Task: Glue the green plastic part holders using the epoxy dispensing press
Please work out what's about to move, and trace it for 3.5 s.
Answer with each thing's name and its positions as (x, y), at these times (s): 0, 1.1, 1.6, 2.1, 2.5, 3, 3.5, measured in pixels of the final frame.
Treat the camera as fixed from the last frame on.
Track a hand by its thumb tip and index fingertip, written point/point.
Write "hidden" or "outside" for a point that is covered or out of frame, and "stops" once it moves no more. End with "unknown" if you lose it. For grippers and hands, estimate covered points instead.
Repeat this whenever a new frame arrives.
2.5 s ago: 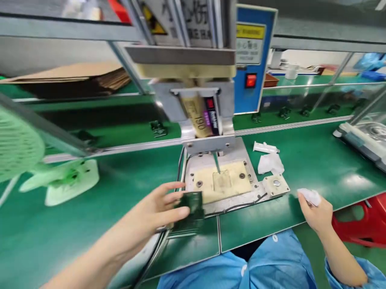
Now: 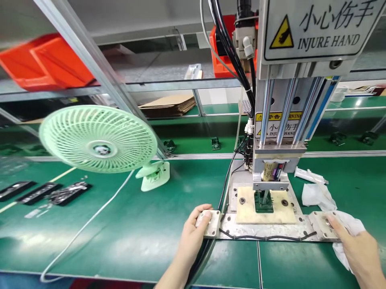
left hand: (211, 210)/(210, 208) (211, 209)/(208, 206) (214, 209)/(210, 207) (213, 209)/(210, 207) (213, 209)/(210, 206) (238, 209)/(227, 192) (272, 202)/(263, 189)
right hand: (327, 214)/(333, 225) (327, 213)/(329, 211) stops

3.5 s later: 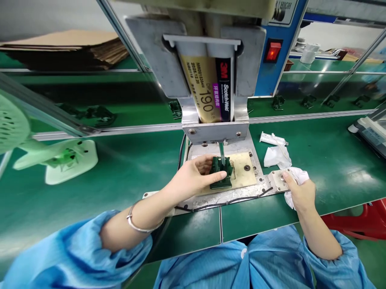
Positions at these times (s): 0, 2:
green plastic part holder: (221, 173) (234, 261)
white wiping cloth: (296, 181) (321, 180)
left hand: (228, 174)/(222, 161) outside/(224, 235)
right hand: (283, 172)/(285, 171) (302, 176)/(309, 172)

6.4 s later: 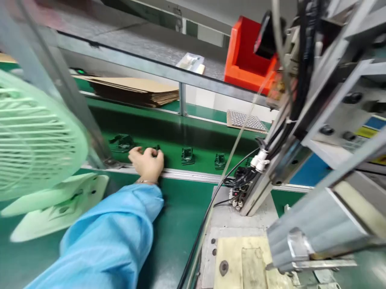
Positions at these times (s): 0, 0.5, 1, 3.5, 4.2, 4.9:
green plastic part holder: (156, 153) (163, 187) (178, 257) (253, 258) stops

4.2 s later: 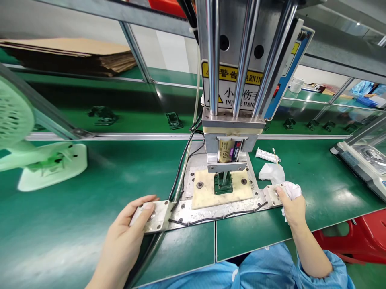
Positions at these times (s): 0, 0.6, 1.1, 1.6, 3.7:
green plastic part holder: (223, 183) (223, 183) (223, 183) (223, 183) outside
white wiping cloth: (291, 193) (291, 193) (292, 194) (292, 193) outside
right hand: (277, 186)/(280, 186) (277, 186)/(281, 186) (277, 186)/(281, 187) (277, 187)/(280, 187) outside

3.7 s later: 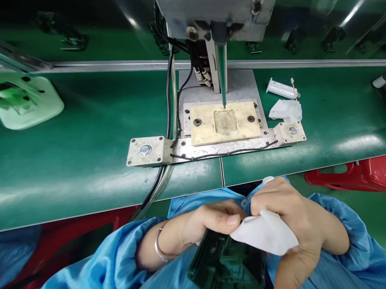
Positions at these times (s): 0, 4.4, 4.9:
left hand: (240, 223)/(232, 241) (75, 27)/(64, 27) (86, 31)/(75, 29)

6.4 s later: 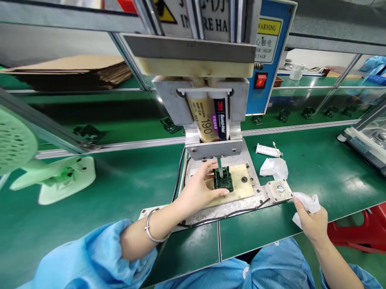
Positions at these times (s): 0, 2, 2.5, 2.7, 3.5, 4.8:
white wiping cloth: (306, 206) (295, 192) stops
left hand: (229, 190)/(218, 164) (158, 207)/(160, 204) (157, 207)/(159, 203) (157, 208)/(159, 203) (158, 207)/(159, 203) (191, 199)/(180, 178)
right hand: (295, 200)/(294, 199) (279, 183)/(283, 181) stops

